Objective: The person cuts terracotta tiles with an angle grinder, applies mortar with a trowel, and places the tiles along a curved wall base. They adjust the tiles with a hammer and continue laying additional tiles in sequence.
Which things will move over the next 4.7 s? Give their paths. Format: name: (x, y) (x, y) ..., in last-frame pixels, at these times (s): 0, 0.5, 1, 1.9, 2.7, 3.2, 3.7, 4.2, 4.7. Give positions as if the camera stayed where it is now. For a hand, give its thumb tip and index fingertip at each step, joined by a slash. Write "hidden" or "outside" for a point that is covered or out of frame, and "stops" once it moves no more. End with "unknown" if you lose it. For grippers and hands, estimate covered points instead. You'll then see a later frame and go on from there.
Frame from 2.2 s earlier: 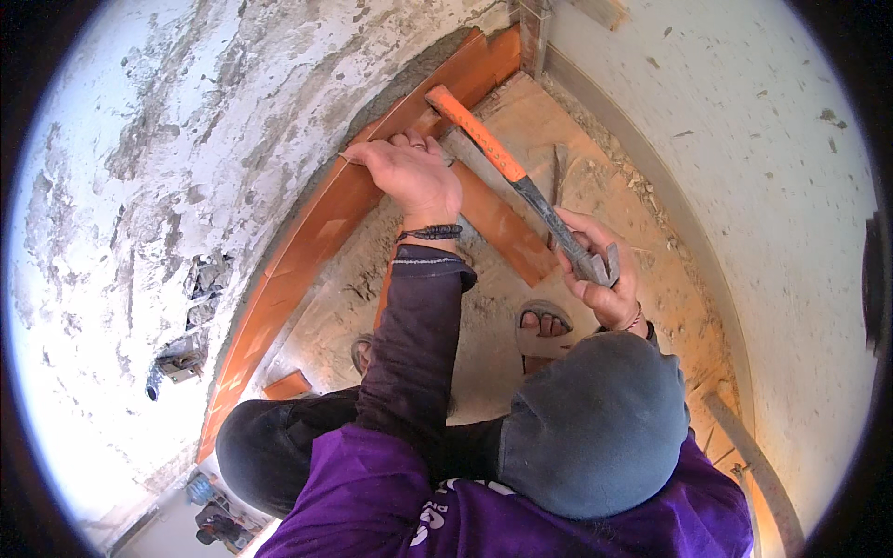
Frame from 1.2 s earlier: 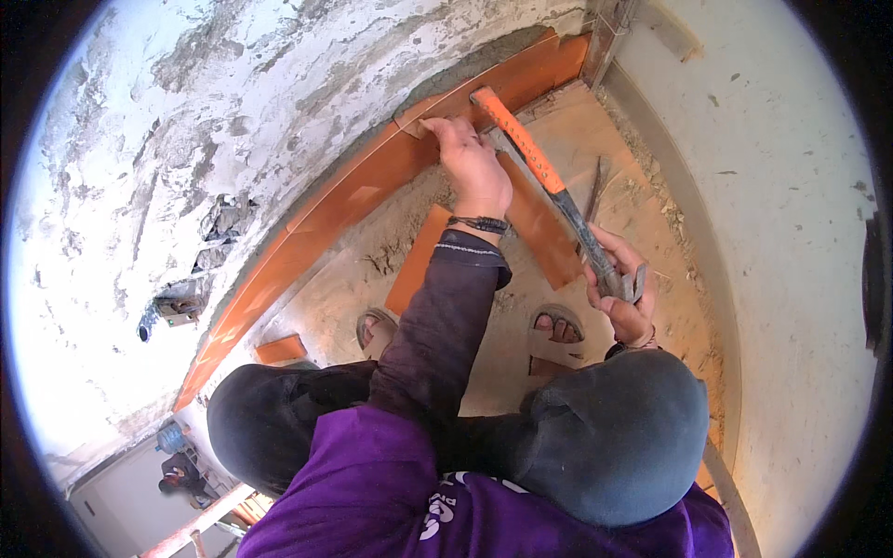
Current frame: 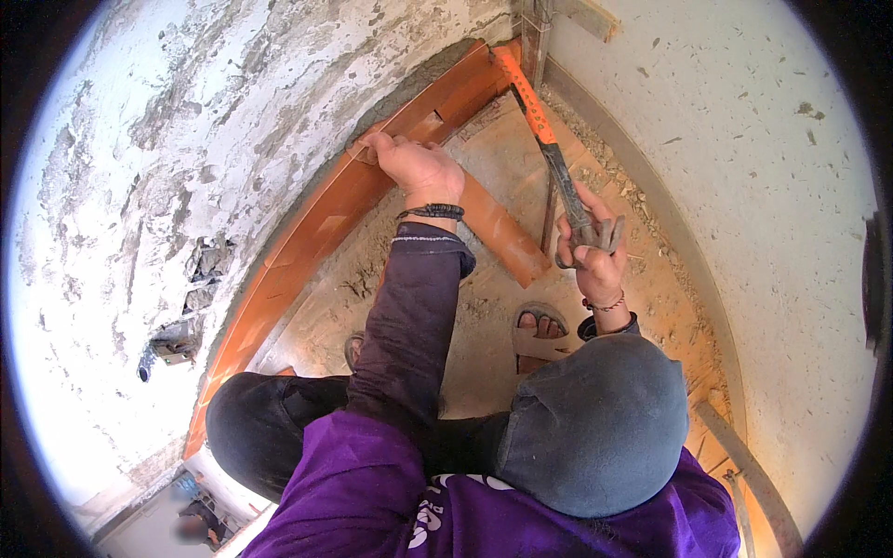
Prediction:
claw hammer with orange and black handle: (551, 151) (545, 165) (528, 181) (519, 196) (533, 218) stops
mortar-covered trowel with wooden handle: hidden hidden hidden hidden hidden (263, 445) (285, 413) (363, 250) (559, 56)
left hand: (367, 131)/(389, 132) (371, 130)/(403, 122) (365, 133)/(391, 121) (379, 142)/(406, 128) (307, 397)/(313, 405) (299, 485)/(314, 471) (266, 463)/(263, 444) (266, 458)/(262, 449) (264, 461)/(264, 452)
right hand: (581, 252)/(575, 185) (587, 272)/(570, 201) (583, 281)/(561, 212) (578, 290)/(556, 221) (594, 256)/(598, 222) (267, 385)/(254, 372) (282, 392)/(281, 381) (424, 305)/(430, 270) (577, 73)/(610, 97)

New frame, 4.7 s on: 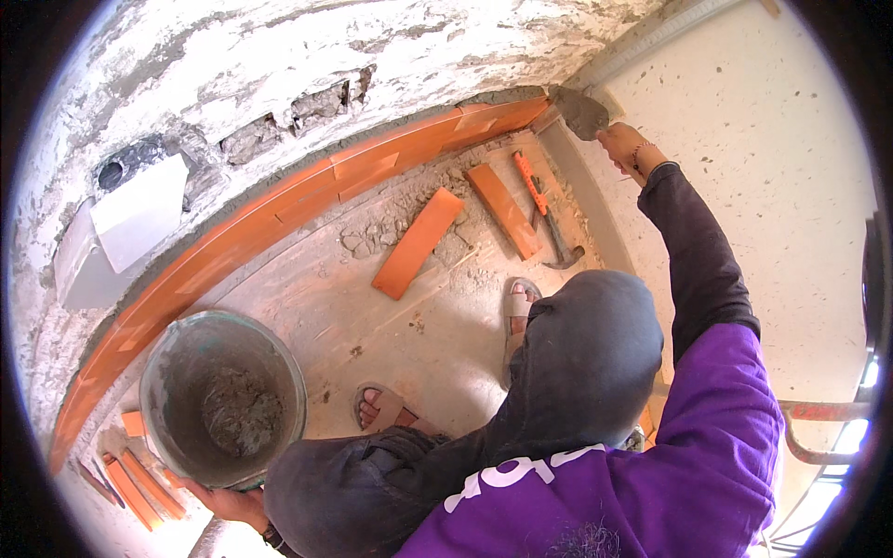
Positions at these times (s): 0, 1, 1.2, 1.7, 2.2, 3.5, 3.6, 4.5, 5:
mortar-covered trowel with wooden handle: (589, 120) (556, 126) (560, 133) (454, 180) (326, 230) (545, 137) (545, 137) (475, 165) (251, 343)
left hand: (186, 479)/(178, 466) (199, 471)/(187, 464) (200, 466)/(189, 457) (191, 463)/(189, 437) (197, 466)/(198, 443) (190, 471)/(187, 455) (189, 471)/(187, 455) (192, 469)/(187, 449) (185, 468)/(183, 440)
right hand: (596, 132)/(606, 149) (566, 141)/(580, 155) (573, 146)/(581, 163) (528, 221)/(522, 224) (417, 245)/(399, 224) (554, 158)/(560, 171) (555, 159)/(564, 169) (512, 198)/(518, 213) (341, 330)/(308, 314)

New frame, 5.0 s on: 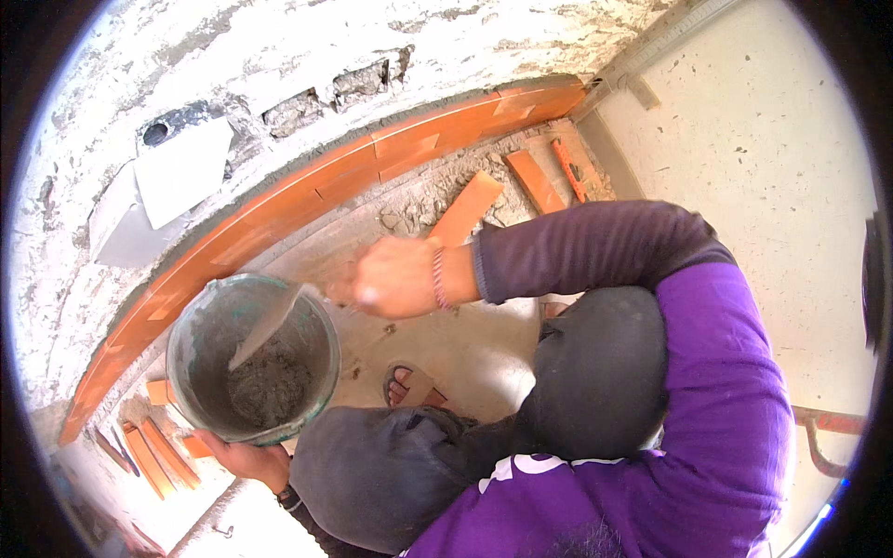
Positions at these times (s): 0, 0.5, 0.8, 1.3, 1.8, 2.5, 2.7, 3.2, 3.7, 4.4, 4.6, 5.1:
grey-green mortar bucket: (254, 360) (249, 376) (247, 376) (252, 370) (253, 385) (251, 403) (251, 403) (251, 403) (251, 403) (251, 403) hidden hidden
mortar-covered trowel with wooden handle: (282, 312) (618, 114) (600, 106) (526, 117) (280, 336) (230, 385) (230, 385) (230, 385) (230, 385) hidden hidden hidden
left hand: (202, 435)/(204, 407) (207, 449)/(195, 434) (202, 452)/(198, 430) (207, 446)/(203, 422) (222, 465)/(217, 436) (337, 491)/(294, 489) (375, 509)/(307, 522) outside outside/(517, 546) outside outside unknown
right hand: (374, 302)/(341, 286) (624, 157)/(627, 150) (608, 149)/(613, 147) (566, 168)/(568, 162) (349, 326)/(328, 322) (190, 328)/(171, 332) (160, 430)/(139, 431) outside outside unknown

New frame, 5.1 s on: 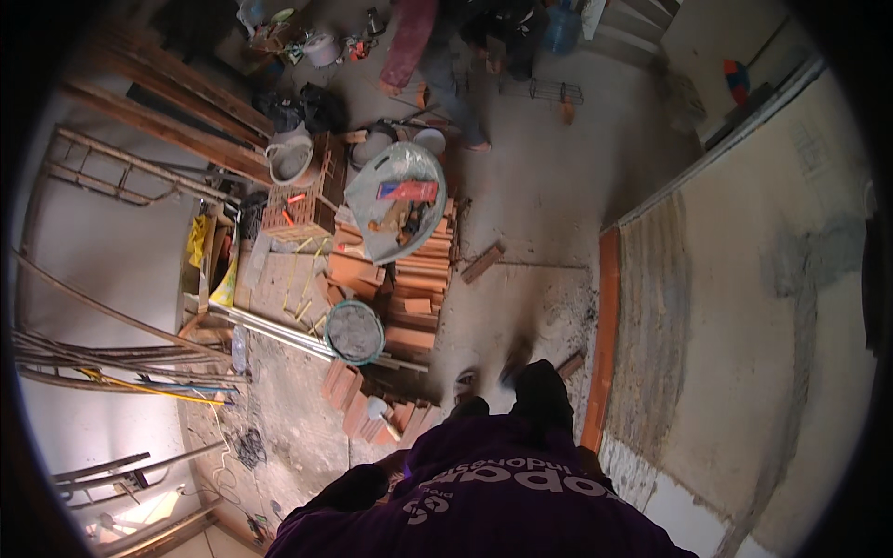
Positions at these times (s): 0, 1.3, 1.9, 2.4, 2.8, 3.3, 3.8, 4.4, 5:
left hand: (423, 467)/(425, 457) (533, 111)/(534, 120) (599, 54)/(596, 61) (583, 25)/(582, 29) (572, 5)/(571, 12) (560, 15)/(558, 22) outside outside/(492, 0) outside
right hand: (563, 440)/(558, 441) (648, 142)/(644, 147) (670, 94)/(668, 98) (646, 45)/(645, 49) (606, 1)/(605, 5) outside outside outside outside

